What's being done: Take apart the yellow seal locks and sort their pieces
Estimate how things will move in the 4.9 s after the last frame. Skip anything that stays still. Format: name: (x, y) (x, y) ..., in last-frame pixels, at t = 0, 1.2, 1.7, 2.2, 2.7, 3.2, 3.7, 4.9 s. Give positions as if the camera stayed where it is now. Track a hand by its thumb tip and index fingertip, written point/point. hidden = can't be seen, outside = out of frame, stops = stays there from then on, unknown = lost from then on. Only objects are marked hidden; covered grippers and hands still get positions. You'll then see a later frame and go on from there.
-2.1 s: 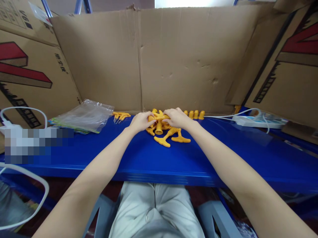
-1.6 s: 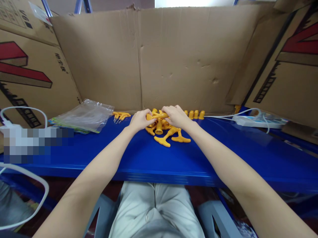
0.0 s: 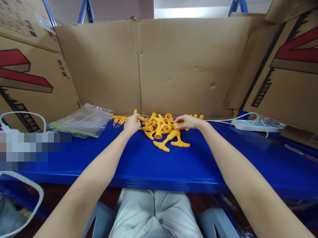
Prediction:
yellow T-shaped seal lock handle: (136, 115) hidden (132, 113) (132, 113) (124, 111) (121, 117) hidden (123, 119)
yellow bell-shaped seal lock cap: (177, 124) (206, 123) (209, 121) (208, 119) stops
right hand: (175, 128)/(174, 125) (206, 127)/(205, 127) (204, 127)/(203, 125) (201, 124)/(203, 120) (202, 126)/(203, 122) (202, 126)/(201, 124) (180, 125)/(184, 128) (160, 120)/(161, 117)

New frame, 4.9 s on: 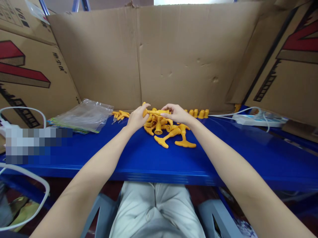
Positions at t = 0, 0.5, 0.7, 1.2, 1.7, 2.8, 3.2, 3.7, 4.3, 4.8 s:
yellow T-shaped seal lock handle: (146, 110) (147, 114) (148, 116) (145, 115) (133, 107) (129, 108) (126, 108) (119, 110) (120, 114) hidden
yellow bell-shaped seal lock cap: (165, 113) (164, 113) (165, 114) (168, 113) (195, 101) (181, 114) stops
left hand: (147, 114)/(150, 106) (149, 117)/(150, 111) (150, 118)/(150, 111) (147, 116)/(147, 109) (140, 111)/(137, 105) (131, 111)/(132, 108) (130, 117)/(130, 109) (123, 119)/(122, 110) (125, 123)/(129, 117) (133, 116)/(136, 113)
right hand: (160, 115)/(161, 112) (161, 116)/(160, 112) (163, 116)/(161, 113) (165, 114)/(163, 111) (192, 102)/(193, 100) (183, 121)/(179, 119) (182, 121)/(179, 118) (179, 117)/(177, 118) (173, 123)/(174, 124) (178, 117)/(179, 117)

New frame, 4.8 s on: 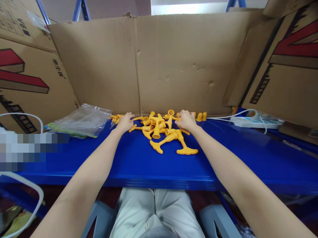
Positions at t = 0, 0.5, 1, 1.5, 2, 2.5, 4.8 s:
yellow T-shaped seal lock handle: (178, 119) (160, 117) (146, 118) (145, 112) (146, 117) (146, 119) (118, 118)
yellow bell-shaped seal lock cap: (171, 114) (147, 110) (153, 116) (161, 116) (162, 117) (162, 117) hidden
left hand: (132, 120)/(135, 117) (154, 117)/(155, 113) (146, 121)/(151, 119) (147, 116)/(149, 112) (148, 119)/(149, 115) (148, 120)/(147, 115) (124, 123)/(127, 121)
right hand: (176, 120)/(177, 120) (159, 118)/(158, 117) (155, 115)/(154, 112) (161, 119)/(159, 116) stops

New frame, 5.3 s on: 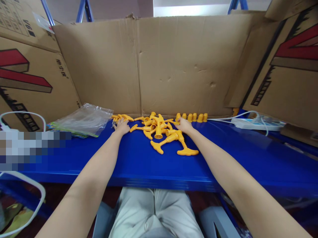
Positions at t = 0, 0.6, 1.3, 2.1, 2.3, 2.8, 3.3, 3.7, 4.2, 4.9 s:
yellow T-shaped seal lock handle: hidden (149, 110) (147, 118) (148, 120) (148, 120) (147, 119) (147, 119) (149, 121) (148, 119) (147, 118)
yellow bell-shaped seal lock cap: hidden (163, 112) (162, 117) (162, 120) (162, 120) (161, 118) (162, 117) (163, 121) (163, 115) (189, 109)
left hand: (129, 126)/(130, 121) (147, 117)/(148, 106) (148, 121)/(149, 115) (150, 123)/(149, 118) (150, 123)/(150, 118) (152, 123)/(151, 120) (153, 122)/(151, 120) (149, 124)/(151, 119) (153, 123)/(151, 120) (148, 121)/(148, 119)
right hand: (175, 125)/(176, 122) (165, 115)/(160, 109) (161, 118)/(160, 117) (160, 121)/(158, 117) (160, 121)/(159, 119) (160, 118)/(158, 117) (160, 117)/(157, 116) (162, 123)/(158, 120) (165, 114)/(161, 116) (186, 111)/(188, 108)

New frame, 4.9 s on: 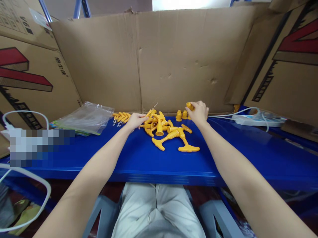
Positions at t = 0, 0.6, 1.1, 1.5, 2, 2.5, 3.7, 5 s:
yellow T-shaped seal lock handle: (148, 115) (127, 109) (123, 110) (125, 111) (125, 115) stops
yellow bell-shaped seal lock cap: (190, 106) (193, 116) (190, 117) (189, 115) hidden hidden hidden hidden
yellow T-shaped seal lock handle: (188, 148) (188, 148) (188, 148) (188, 148) (189, 148) (178, 133) (148, 115) (148, 117)
yellow bell-shaped seal lock cap: (180, 132) (180, 132) (180, 132) (180, 132) (182, 132) (178, 117) (165, 117) (166, 116)
left hand: (149, 118)/(149, 116) (134, 113)/(132, 107) (126, 117)/(128, 113) (130, 120)/(131, 114) (131, 124)/(131, 118) (131, 122)/(132, 116) (150, 118)/(152, 113) (150, 119)/(149, 114)
right hand: (187, 108)/(189, 105) (192, 121)/(191, 121) (186, 123)/(185, 121) (187, 116)/(187, 118) (173, 136)/(179, 133) (174, 112)/(178, 112) (164, 119)/(162, 116) (164, 118)/(164, 115)

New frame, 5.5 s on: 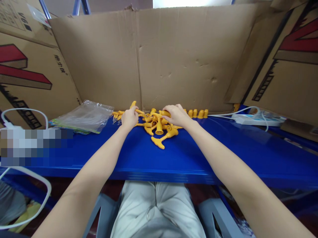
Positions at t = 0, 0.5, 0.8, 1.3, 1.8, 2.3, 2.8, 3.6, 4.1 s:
yellow T-shaped seal lock handle: (133, 107) (120, 104) (123, 109) (124, 114) stops
yellow bell-shaped seal lock cap: (165, 114) (194, 105) (197, 117) (191, 116) (183, 114) hidden hidden hidden hidden
yellow T-shaped seal lock handle: (185, 127) (185, 127) (185, 127) (185, 127) (185, 127) (187, 128) (152, 110) (151, 113) (150, 116)
yellow bell-shaped seal lock cap: hidden (170, 128) (170, 128) (170, 128) (170, 128) (172, 124) (170, 104) (166, 116) (163, 111)
left hand: (135, 113)/(138, 109) (127, 112)/(125, 105) (126, 118)/(127, 110) (130, 121)/(130, 116) (131, 119)/(130, 114) (130, 118)/(130, 113) (158, 117)/(157, 107) (151, 117)/(155, 111) (155, 118)/(155, 119)
right hand: (163, 116)/(162, 113) (191, 105)/(193, 105) (195, 116)/(196, 116) (191, 118)/(191, 116) (184, 118)/(182, 120) (177, 130)/(172, 127) (161, 110)/(162, 105) (163, 118)/(160, 116) (165, 113)/(161, 111)

